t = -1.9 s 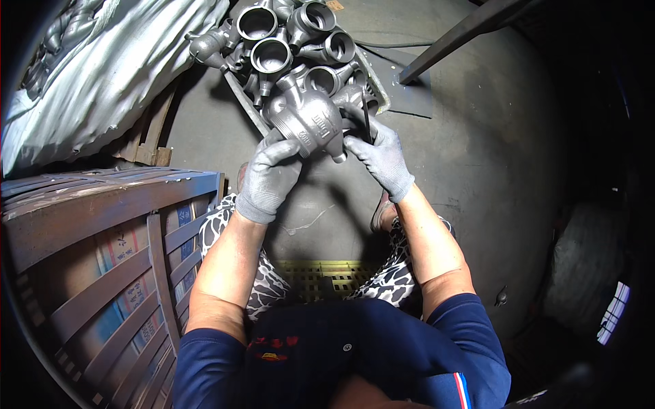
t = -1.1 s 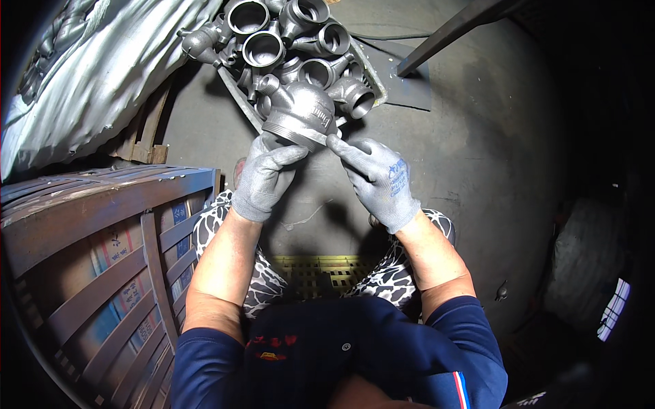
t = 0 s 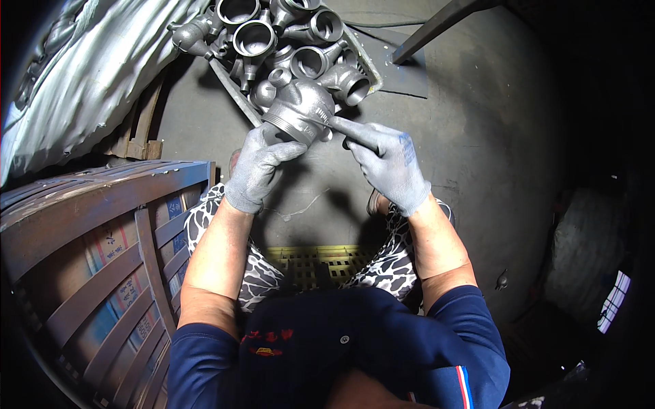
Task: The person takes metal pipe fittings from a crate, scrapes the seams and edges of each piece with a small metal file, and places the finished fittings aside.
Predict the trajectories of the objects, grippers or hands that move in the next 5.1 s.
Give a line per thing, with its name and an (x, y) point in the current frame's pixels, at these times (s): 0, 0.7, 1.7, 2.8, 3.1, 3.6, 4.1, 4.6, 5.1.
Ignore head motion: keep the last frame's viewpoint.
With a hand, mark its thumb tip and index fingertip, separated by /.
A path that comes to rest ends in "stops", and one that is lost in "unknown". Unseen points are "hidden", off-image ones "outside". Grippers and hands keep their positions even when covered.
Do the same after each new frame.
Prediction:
silver metal pipe fitting: (301, 110) (293, 109) (310, 130) (320, 146) (327, 142) (336, 115) (331, 108) (329, 111) (324, 114)
small flat metal file: (325, 122) (317, 129) (324, 110) (347, 97) (359, 84) (408, 80) (407, 79) (397, 82) (391, 86)
left hand: (300, 148)/(307, 125) (296, 146)/(302, 124) (310, 151)/(316, 127) (309, 131)/(319, 127) (316, 140)/(322, 133) (310, 125)/(312, 111) (302, 120)/(303, 98) (285, 116)/(289, 98) (274, 108)/(287, 104)
right hand: (353, 142)/(337, 121) (348, 149)/(329, 130) (330, 136)/(316, 101) (330, 125)/(331, 95) (334, 113)/(334, 102) (371, 90)/(369, 88) (370, 91)/(367, 84) (368, 89)/(366, 93) (364, 99)/(357, 92)

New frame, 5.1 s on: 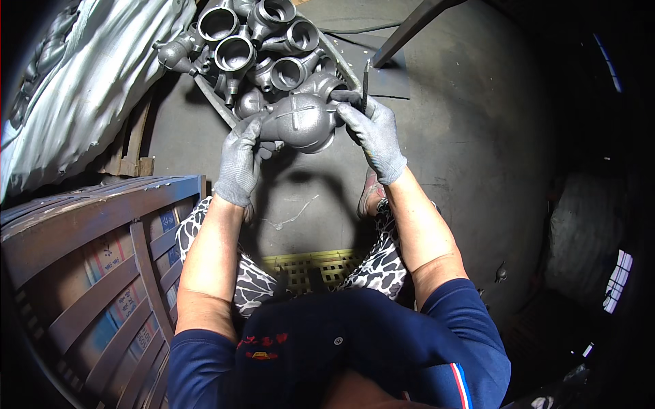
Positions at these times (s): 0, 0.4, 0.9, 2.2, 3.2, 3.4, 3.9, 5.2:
silver metal pipe fitting: (272, 14) (272, 14) (272, 14) (272, 14) (320, 107) (318, 114) (310, 119) (268, 97)
small flat metal file: (365, 89) (371, 89) hidden (318, 91) (349, 77) (350, 81) (340, 84) (302, 109)
left hand: (256, 119)/(268, 115) (255, 116)/(273, 126) (239, 129)/(254, 121) (224, 64)/(220, 41) (295, 125)/(293, 106) (301, 138)/(303, 117) (301, 139)/(310, 117) (280, 126)/(278, 100)
right hand: (340, 104)/(333, 97) (343, 102)/(333, 98) (341, 101)/(332, 113) (331, 123)/(319, 108) (351, 92)/(335, 98) (350, 94)/(333, 96) (328, 116)/(328, 86) (327, 130)/(316, 106)

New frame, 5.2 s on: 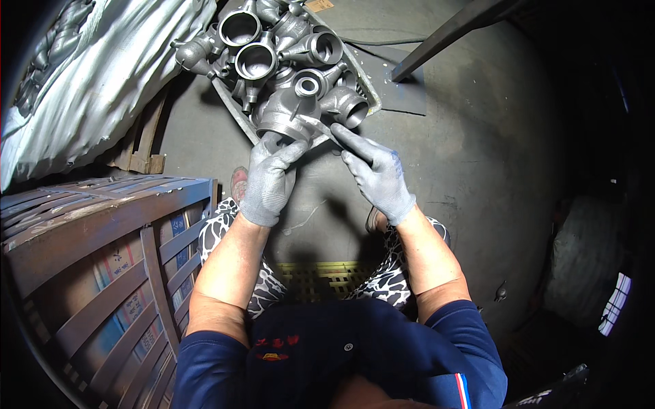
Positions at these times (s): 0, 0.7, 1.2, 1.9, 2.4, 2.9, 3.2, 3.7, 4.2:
silver metal pipe fitting: (290, 113) (281, 116) (276, 119) (275, 121) (276, 121) (275, 122) stops
small flat metal file: (323, 129) (316, 126) (311, 135) (312, 137) (316, 129) (315, 130) (311, 132) (315, 141) (316, 137)
left hand: (301, 145)/(299, 117) (297, 146)/(297, 124) (290, 147)/(293, 124) (295, 149)/(296, 128) stops
right hand: (347, 152)/(338, 127) (346, 151)/(327, 127) (343, 159)/(323, 139) (336, 157)/(325, 133) stops

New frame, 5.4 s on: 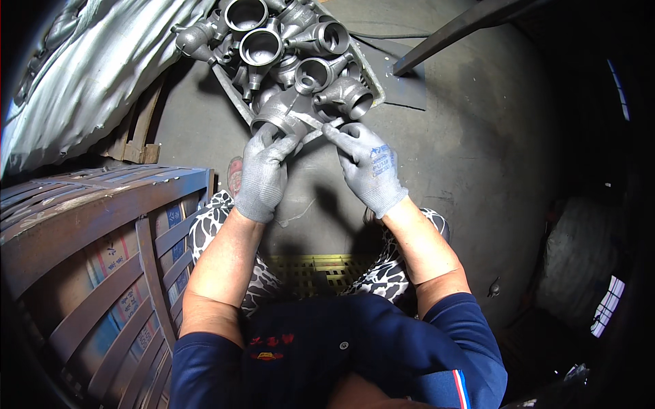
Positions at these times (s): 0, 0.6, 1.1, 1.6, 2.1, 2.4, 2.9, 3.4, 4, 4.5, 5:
silver metal pipe fitting: (283, 112) (282, 114) (295, 128) (301, 126) (303, 130) (312, 132) (318, 140) (336, 124) (330, 116) (324, 116) (325, 123)
small flat metal file: (315, 123) (314, 127) (360, 112) (362, 113) (361, 113) (365, 116) (348, 129) (417, 104) (410, 99) (385, 98) (395, 95)
left hand: (292, 138)/(295, 114) (292, 137)/(294, 113) (287, 126)/(291, 113) (299, 133)/(302, 116) (296, 137)/(304, 123) (306, 145)/(314, 132) (320, 152)/(324, 139) (281, 122)/(282, 108) (287, 122)/(295, 113) (286, 120)/(287, 110) (276, 111)/(289, 112)
right hand: (345, 147)/(327, 129) (345, 147)/(329, 128) (356, 138)/(348, 119) (357, 139)/(347, 120) (350, 145)/(350, 117) (350, 147)/(349, 113) (341, 156)/(338, 113) (377, 118)/(372, 107) (379, 112)/(373, 99) (353, 126)/(364, 97) (374, 113)/(365, 110)

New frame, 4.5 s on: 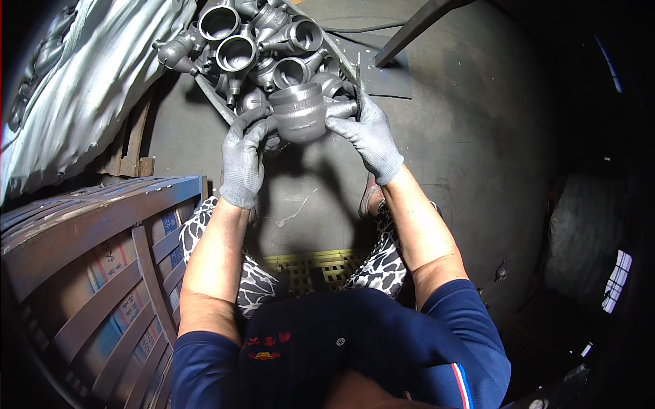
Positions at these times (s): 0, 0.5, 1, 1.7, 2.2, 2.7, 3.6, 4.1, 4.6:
silver metal pipe fitting: (301, 112) (302, 119) (301, 123) (289, 150) hidden hidden hidden hidden hidden
small flat metal file: (359, 88) (369, 83) (375, 87) hidden hidden (449, 146) hidden hidden hidden
left hand: (264, 120)/(266, 110) (253, 113)/(268, 112) (258, 115)/(271, 113) (246, 153)/(242, 140) unknown
right hand: (330, 118)/(339, 89) (349, 104)/(342, 102) (351, 98)/(348, 113) (336, 109)/(323, 118) (323, 127)/(317, 105) (443, 168)/(441, 144) (407, 340)/(410, 332) stops

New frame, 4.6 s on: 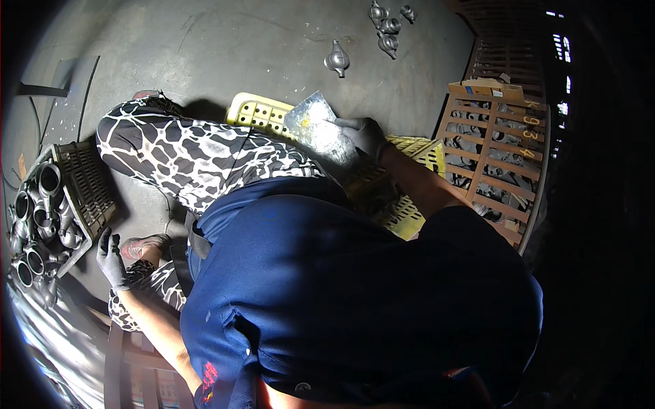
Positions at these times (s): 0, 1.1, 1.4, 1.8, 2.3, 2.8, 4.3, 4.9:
silver metal pipe fitting: (49, 181) (49, 181) (49, 181) (49, 181) (56, 185) (51, 238) (55, 256) (53, 250)
small flat metal file: hidden (229, 103) (72, 179) (40, 211) (32, 170) (44, 184) (47, 211) (44, 201)
left hand: (110, 236)/(107, 228) (117, 234)/(111, 226) (111, 240)/(107, 232) (51, 245)/(46, 241) (55, 204)/(55, 205) (62, 252)/(56, 255) (48, 286)/(42, 277) (51, 284)/(42, 280)
right hand: (343, 131)/(334, 122) (245, 99)/(234, 106) (85, 178)/(81, 184) (49, 216)/(48, 218) (41, 184)/(43, 186) (51, 206)/(51, 205) (59, 225)/(60, 226) (59, 217)/(57, 218)

